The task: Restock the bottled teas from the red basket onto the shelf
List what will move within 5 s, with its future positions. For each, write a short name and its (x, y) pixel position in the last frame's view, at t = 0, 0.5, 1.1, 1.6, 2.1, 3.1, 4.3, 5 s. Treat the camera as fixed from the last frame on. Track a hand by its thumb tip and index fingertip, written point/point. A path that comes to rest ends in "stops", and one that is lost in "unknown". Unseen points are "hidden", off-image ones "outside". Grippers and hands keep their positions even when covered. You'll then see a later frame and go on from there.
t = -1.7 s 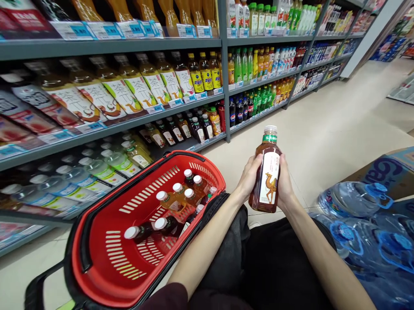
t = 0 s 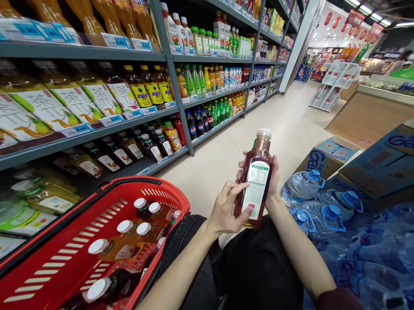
dark tea bottle with camel label: (255, 183) (248, 186) (248, 182) (247, 182) (248, 180) (250, 172) (254, 178) (248, 177)
left hand: (254, 211)/(248, 184) (231, 182)/(229, 173) (231, 175)/(241, 173) (231, 176)/(241, 174) (230, 175)/(237, 177) (228, 179)/(229, 176) (227, 183)/(238, 187) (224, 183)/(235, 187)
right hand: (275, 156)/(246, 154) (271, 162)/(244, 158) (269, 156)/(245, 156) (268, 154)/(245, 158) (269, 155)/(246, 159) (280, 155)/(263, 150) (287, 158)/(269, 156) (268, 155)/(262, 153)

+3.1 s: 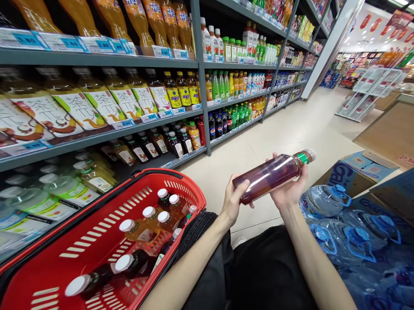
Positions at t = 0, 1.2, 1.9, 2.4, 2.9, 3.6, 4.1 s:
dark tea bottle with camel label: (270, 177) (274, 183) (268, 181) (267, 184) (249, 202) (228, 219) (214, 169)
left hand: (249, 180)/(249, 178) (245, 185)/(256, 191) (242, 184)/(252, 190) (262, 196)/(253, 174) (252, 212)/(253, 205) (225, 237)/(231, 218) (205, 172)/(211, 161)
right hand: (305, 162)/(286, 156) (314, 167)/(293, 162) (292, 161)/(285, 159) (258, 178)/(262, 171) (241, 203)/(240, 197) (222, 223)/(220, 226) (234, 202)/(231, 189)

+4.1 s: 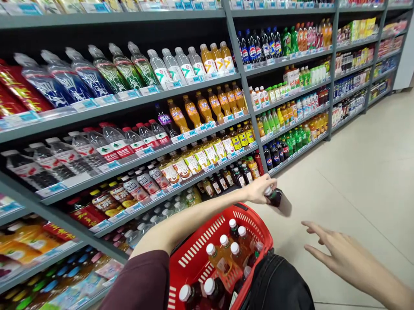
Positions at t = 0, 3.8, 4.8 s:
dark tea bottle with camel label: (277, 200) (225, 185) (225, 185)
reddish tea bottle with horse label: (193, 295) (193, 295) (203, 294)
left hand: (269, 202)/(272, 192) (208, 259)/(209, 251) (206, 295)/(201, 291)

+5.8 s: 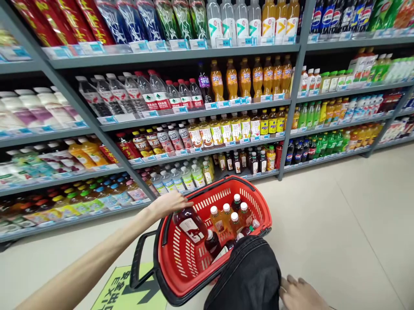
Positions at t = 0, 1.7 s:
reddish tea bottle with horse label: (190, 223) (312, 236)
left hand: (180, 201)/(190, 204) (280, 241)/(309, 250)

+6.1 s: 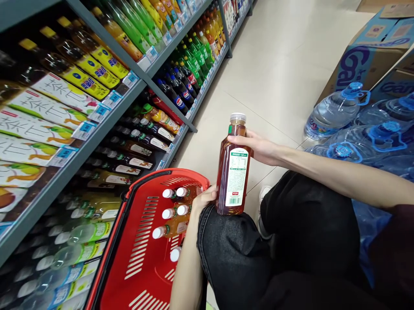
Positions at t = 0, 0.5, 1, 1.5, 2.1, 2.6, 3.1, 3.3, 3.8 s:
left hand: (215, 194)/(233, 181) (216, 196)/(233, 183) (217, 196)/(231, 184) (221, 189)/(234, 181) (219, 194)/(237, 178) (217, 186)/(236, 176) (218, 192)/(236, 173) (219, 189)/(238, 176) (222, 192)/(239, 179)
right hand: (225, 138)/(228, 140) (231, 137)/(231, 141) (231, 138)/(232, 141) (233, 132)/(238, 138) (242, 136)/(241, 136) (235, 138)/(239, 140) (228, 139)/(235, 144) (234, 138)/(240, 142) (235, 139)/(240, 142)

